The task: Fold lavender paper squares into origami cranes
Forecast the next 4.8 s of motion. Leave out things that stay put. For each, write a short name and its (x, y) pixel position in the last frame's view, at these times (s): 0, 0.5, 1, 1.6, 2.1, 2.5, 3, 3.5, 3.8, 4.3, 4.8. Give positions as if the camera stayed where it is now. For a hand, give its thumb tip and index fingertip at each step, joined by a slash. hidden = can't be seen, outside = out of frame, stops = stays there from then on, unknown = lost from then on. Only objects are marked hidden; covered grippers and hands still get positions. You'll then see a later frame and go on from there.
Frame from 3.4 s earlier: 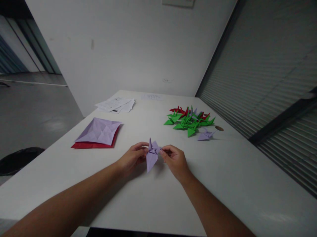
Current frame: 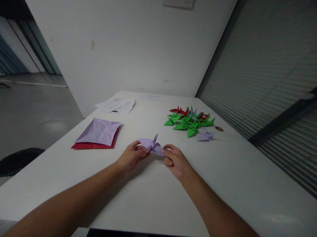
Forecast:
left hand: (149, 149)/(144, 145) (149, 149)/(146, 146) (150, 150)/(148, 150) (151, 151)/(149, 151) (150, 149)/(148, 151) (149, 149)/(147, 150) (150, 150)/(147, 150) (150, 150)/(148, 151) (151, 151)/(149, 151) (150, 150)/(148, 150) (148, 147)/(146, 148)
right hand: (162, 150)/(165, 149) (157, 155)/(161, 150) (156, 156)/(160, 152) (156, 155)/(157, 155) (155, 158)/(154, 158) (155, 157)/(156, 158) (152, 156)/(160, 145) (153, 154)/(157, 144) (153, 153)/(157, 145) (155, 152)/(157, 145) (158, 151)/(160, 147)

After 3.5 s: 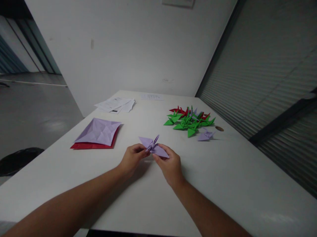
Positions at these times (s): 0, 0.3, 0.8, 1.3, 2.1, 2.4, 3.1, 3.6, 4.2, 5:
lavender origami crane: (154, 147) (154, 147) (153, 146) (152, 144) (150, 143) (154, 149) (157, 155) stops
right hand: (153, 154)/(157, 144) (154, 153)/(157, 145) (155, 153)/(157, 145) (158, 151)/(161, 147) (166, 148)/(168, 147) (171, 144)/(169, 143) (161, 152)/(159, 152) (161, 151)/(161, 153) (164, 148)/(161, 150) (161, 151)/(160, 149)

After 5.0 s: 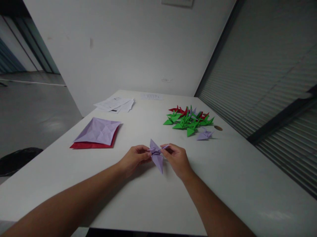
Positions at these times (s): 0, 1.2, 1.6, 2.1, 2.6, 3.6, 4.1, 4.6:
lavender origami crane: (157, 153) (218, 145) (220, 145) (217, 144) (217, 145) (220, 145) stops
left hand: (152, 154)/(151, 152) (154, 159)/(152, 156) (154, 160)/(152, 157) (154, 160)/(152, 157) (153, 160)/(151, 157) (140, 143)/(140, 146) (91, 127)/(91, 122) unknown
right hand: (161, 150)/(160, 148) (227, 143)/(226, 143) (227, 144)/(227, 144) (224, 143)/(225, 143) (223, 141)/(223, 142) (171, 156)/(172, 162) stops

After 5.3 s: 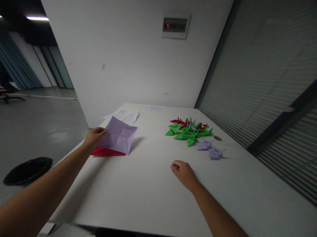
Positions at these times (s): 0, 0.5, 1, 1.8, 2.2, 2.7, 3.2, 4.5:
creased lavender paper square: (118, 136) (140, 139) (155, 149) (157, 157) (156, 157) (157, 157) (157, 161) (158, 168)
left hand: (109, 131)/(107, 132) (130, 136)/(127, 137) (143, 146)/(140, 146) (147, 154)/(144, 153) (145, 153)/(142, 154) (145, 153)/(143, 153) (144, 154)/(144, 151) (146, 159)/(144, 155)
right hand: (172, 167)/(172, 170) (172, 166)/(172, 169) (169, 151)/(170, 152) (168, 157)/(168, 157) (168, 157)/(169, 159) (170, 157)/(169, 156) (171, 158)/(170, 154) (169, 160)/(169, 159)

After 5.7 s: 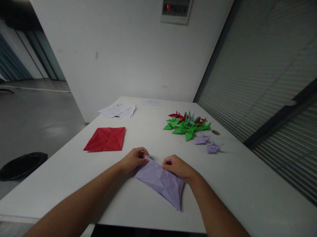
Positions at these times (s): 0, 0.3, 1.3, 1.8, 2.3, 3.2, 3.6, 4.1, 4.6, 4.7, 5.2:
creased lavender paper square: (161, 179) (160, 177) (152, 162) (156, 162) (155, 158) (155, 152) (157, 152) (156, 156) (157, 154) (157, 154) (154, 154)
left hand: (150, 162)/(148, 156) (149, 161)/(147, 155) (142, 150)/(139, 146) (144, 152)/(141, 149) (143, 151)/(140, 149) (142, 148)/(139, 147) (145, 151)/(144, 149) (149, 155)/(150, 150) (155, 171)/(152, 145) (156, 173)/(151, 144) (147, 159)/(148, 144)
right hand: (162, 168)/(163, 171) (163, 167)/(165, 171) (168, 158)/(170, 161) (170, 154)/(173, 157) (172, 150)/(170, 153) (163, 158)/(164, 152) (166, 155)/(167, 151) (164, 155)/(165, 152) (163, 154)/(166, 153) (163, 154)/(165, 153) (166, 152)/(169, 152)

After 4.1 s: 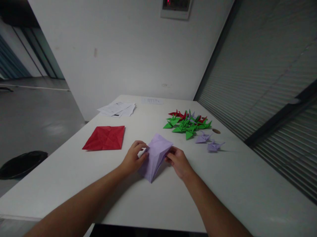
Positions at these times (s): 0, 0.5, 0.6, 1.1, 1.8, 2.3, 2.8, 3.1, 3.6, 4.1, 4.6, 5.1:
left hand: (149, 154)/(150, 148) (155, 170)/(152, 144) (156, 172)/(151, 143) (146, 158)/(147, 142) (141, 152)/(144, 142) (142, 154)/(145, 145) (143, 151)/(142, 147) (142, 150)/(140, 149) (141, 148)/(137, 146) (139, 147)/(135, 144) stops
right hand: (164, 153)/(166, 151) (164, 153)/(166, 152) (163, 153)/(166, 152) (167, 151)/(169, 151) (163, 154)/(163, 151) (164, 154)/(163, 151) (167, 153)/(167, 150) (168, 152)/(168, 151) (169, 152)/(170, 152) (170, 152)/(170, 150) (170, 154)/(169, 149) (170, 154)/(169, 151)

